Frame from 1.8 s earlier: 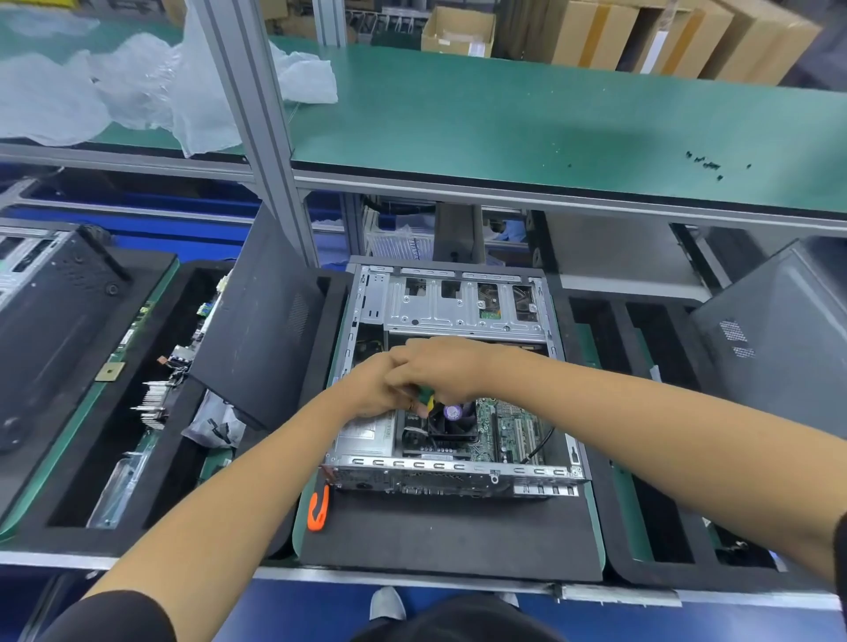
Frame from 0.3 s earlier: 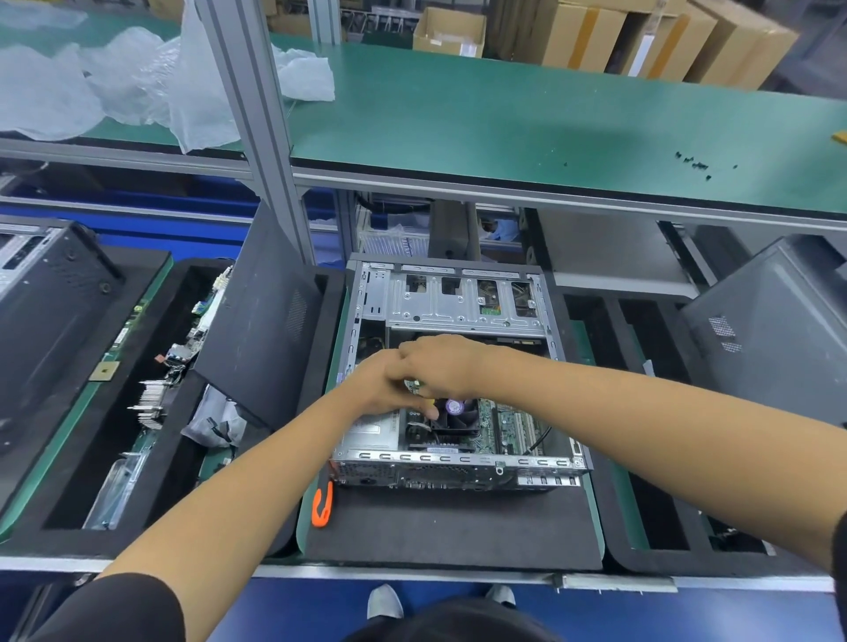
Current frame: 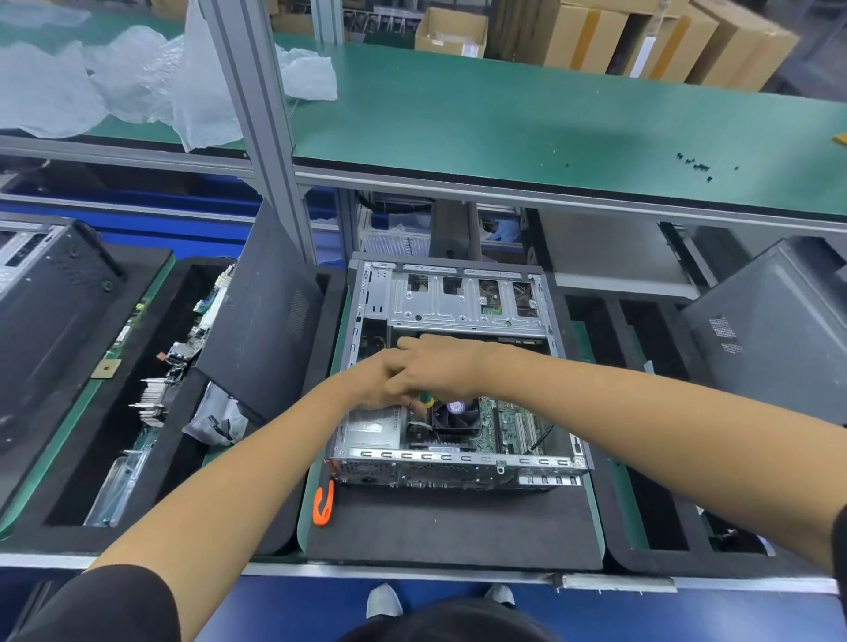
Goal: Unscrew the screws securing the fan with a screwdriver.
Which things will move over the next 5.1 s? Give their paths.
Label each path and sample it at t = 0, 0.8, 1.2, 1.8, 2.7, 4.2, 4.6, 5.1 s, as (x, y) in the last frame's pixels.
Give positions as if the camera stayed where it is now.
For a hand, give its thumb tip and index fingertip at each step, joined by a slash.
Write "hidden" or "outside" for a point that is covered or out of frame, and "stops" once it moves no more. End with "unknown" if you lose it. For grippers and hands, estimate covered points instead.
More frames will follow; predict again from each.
green and yellow screwdriver: (427, 400) (428, 391) (423, 381) (428, 390) (431, 382) (417, 350) stops
left hand: (428, 414)/(426, 395) (432, 413)/(432, 384) (448, 412)/(429, 373) (434, 408)/(435, 369) (436, 401)/(434, 374) (439, 357)/(417, 347) stops
right hand: (429, 380)/(412, 393) (433, 379)/(415, 385) (412, 381)/(402, 364) (425, 384)/(405, 377) (431, 388)/(409, 371) (445, 432)/(441, 379) stops

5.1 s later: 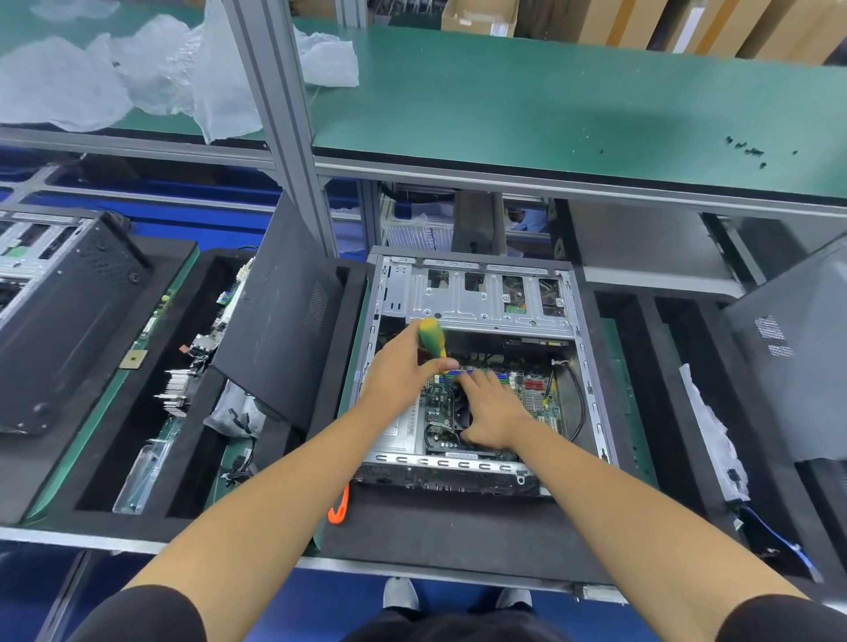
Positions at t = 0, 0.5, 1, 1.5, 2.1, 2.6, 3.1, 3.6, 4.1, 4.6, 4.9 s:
green and yellow screwdriver: (435, 347) (440, 350) (439, 349) (437, 351) (458, 356) (460, 361) (453, 360) (455, 364) (451, 368) stops
left hand: (459, 360)/(434, 347) (463, 363)/(438, 348) (461, 362)/(438, 347) (456, 363)/(437, 340) (471, 366)/(460, 320) (460, 359)/(471, 336) (468, 350)/(448, 324) (447, 346)/(464, 334) (476, 352)/(478, 321) (443, 332)/(481, 350) (444, 367)/(443, 335)

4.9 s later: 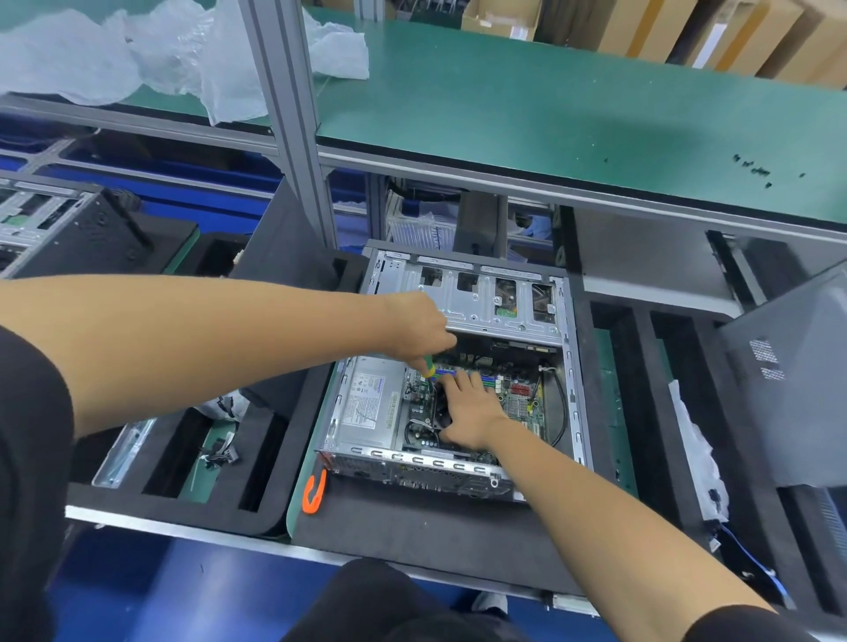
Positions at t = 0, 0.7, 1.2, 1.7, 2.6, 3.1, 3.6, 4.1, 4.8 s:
left hand: (427, 364)/(430, 332) (447, 362)/(454, 346) (430, 355)/(462, 342) (460, 359)/(463, 338) (424, 338)/(464, 340) (456, 361)/(431, 342) (452, 358)/(447, 346) (445, 370)/(466, 349) (450, 362)/(458, 347)

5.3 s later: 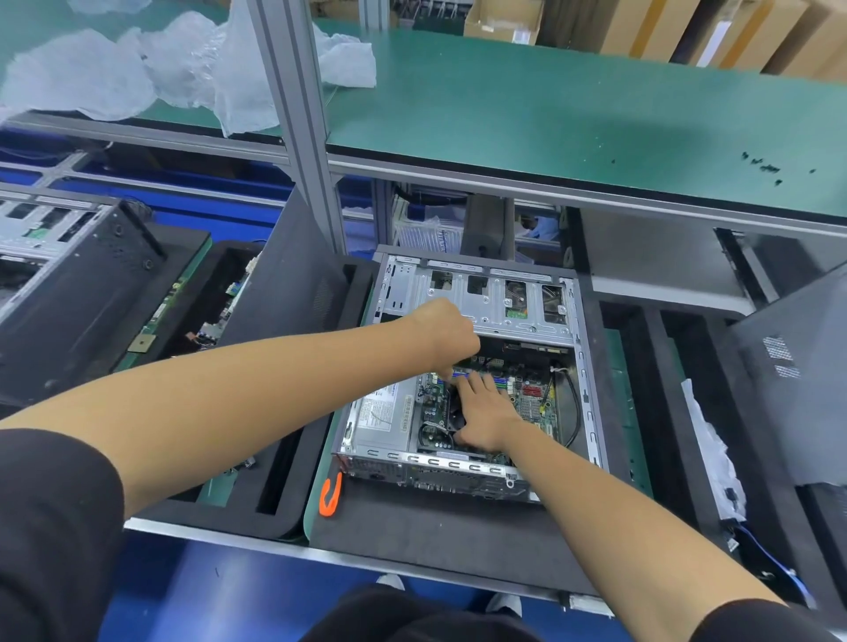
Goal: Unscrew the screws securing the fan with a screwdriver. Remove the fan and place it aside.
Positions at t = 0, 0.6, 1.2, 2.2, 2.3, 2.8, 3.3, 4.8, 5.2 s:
green and yellow screwdriver: (445, 373) (421, 349) (428, 345) (500, 323) (516, 307) (640, 297) (667, 339) (690, 347) (704, 344)
black CPU fan with heatsink: (470, 410) (470, 410) (473, 399) (534, 355) (548, 351) (664, 353) (694, 392) (713, 373) (735, 375)
white plastic bag: (715, 451) (715, 451) (715, 451) (715, 451) (715, 451) (715, 451) (759, 467) (722, 487) (730, 487)
left hand: (450, 372)/(449, 344) (427, 350)/(405, 345) (430, 349)/(410, 339) (501, 318)/(500, 349) (519, 312)/(511, 335) (695, 342)/(639, 322) (704, 389)/(655, 371) (723, 379)/(685, 371) (744, 376)/(703, 372)
right hand: (452, 436)/(458, 382) (458, 433)/(460, 385) (453, 419)/(460, 364) (528, 362)/(548, 323) (542, 359)/(564, 318) (653, 365)/(662, 317) (732, 432)/(712, 394) (703, 484)/(699, 478) (710, 482)/(702, 470)

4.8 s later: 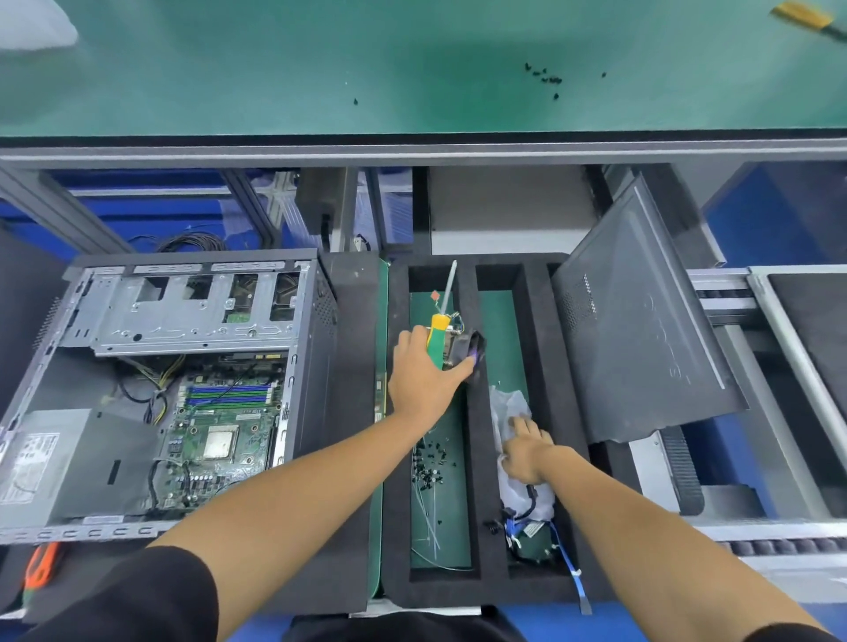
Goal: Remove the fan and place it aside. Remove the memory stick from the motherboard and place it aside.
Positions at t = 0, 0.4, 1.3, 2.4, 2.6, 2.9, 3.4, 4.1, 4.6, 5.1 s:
green and yellow screwdriver: (439, 323) (460, 316) (425, 333) (436, 406) (437, 357) (443, 326) (425, 327) (444, 340) (430, 330) (316, 301)
black CPU fan with heatsink: (462, 351) (490, 347) (436, 353) (448, 440) (446, 382) (446, 358) (438, 352) (445, 372) (430, 378) (418, 381)
white plastic bag: (520, 458) (522, 459) (521, 462) (522, 472) (520, 471) (519, 470) (519, 469) (515, 474) (387, 450) (387, 450)
left hand: (475, 355)/(436, 352) (502, 346)/(463, 348) (458, 357)/(424, 359) (455, 455)/(425, 435) (452, 404)/(425, 384) (448, 378)/(427, 345) (452, 356)/(418, 352) (455, 367)/(427, 356) (426, 353)/(411, 346) (308, 323)/(297, 308)
right hand: (504, 457)/(513, 447) (508, 455)/(508, 441) (498, 435)/(494, 399) (504, 429)/(496, 393) (502, 425)/(493, 382) (497, 430)/(493, 384) (495, 429)/(491, 381) (490, 422)/(491, 382) (456, 381)/(451, 331) (338, 308)/(339, 298)

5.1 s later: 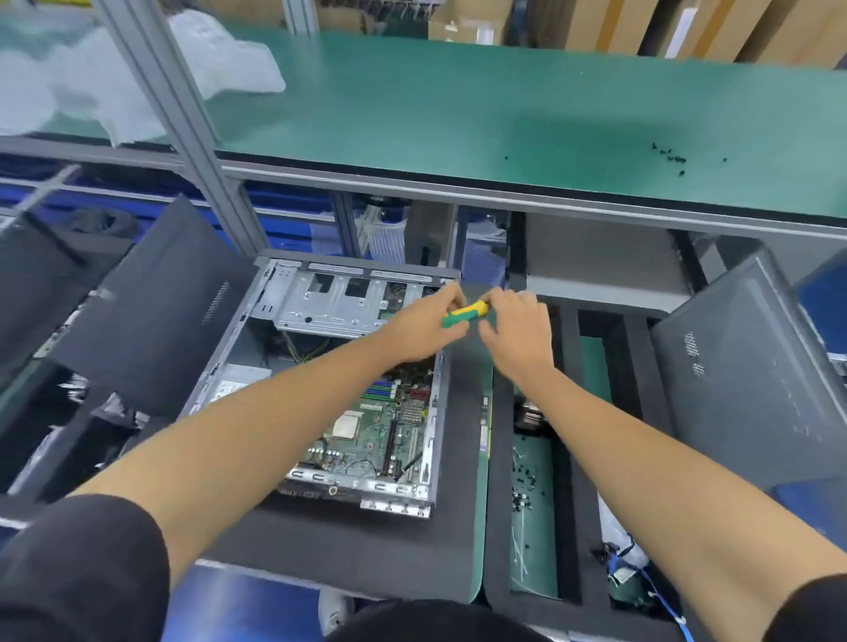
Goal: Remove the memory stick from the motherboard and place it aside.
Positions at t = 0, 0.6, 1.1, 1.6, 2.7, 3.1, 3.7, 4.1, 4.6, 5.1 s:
green and yellow screwdriver: (475, 310) (345, 359) (336, 369) (331, 375) (346, 307) stops
left hand: (465, 327)/(459, 313) (335, 370)/(331, 356) (319, 380)/(330, 359) (324, 385)/(328, 363) (328, 311)/(321, 285) (345, 412)/(344, 402) (350, 441)/(365, 417) (362, 438)/(375, 417) (363, 426)/(376, 413) (363, 404)/(363, 399)
right hand: (487, 320)/(488, 312) (376, 358)/(377, 357) (373, 374)/(376, 373) (349, 392)/(352, 379) (393, 334)/(383, 316) (395, 343)/(395, 342) stops

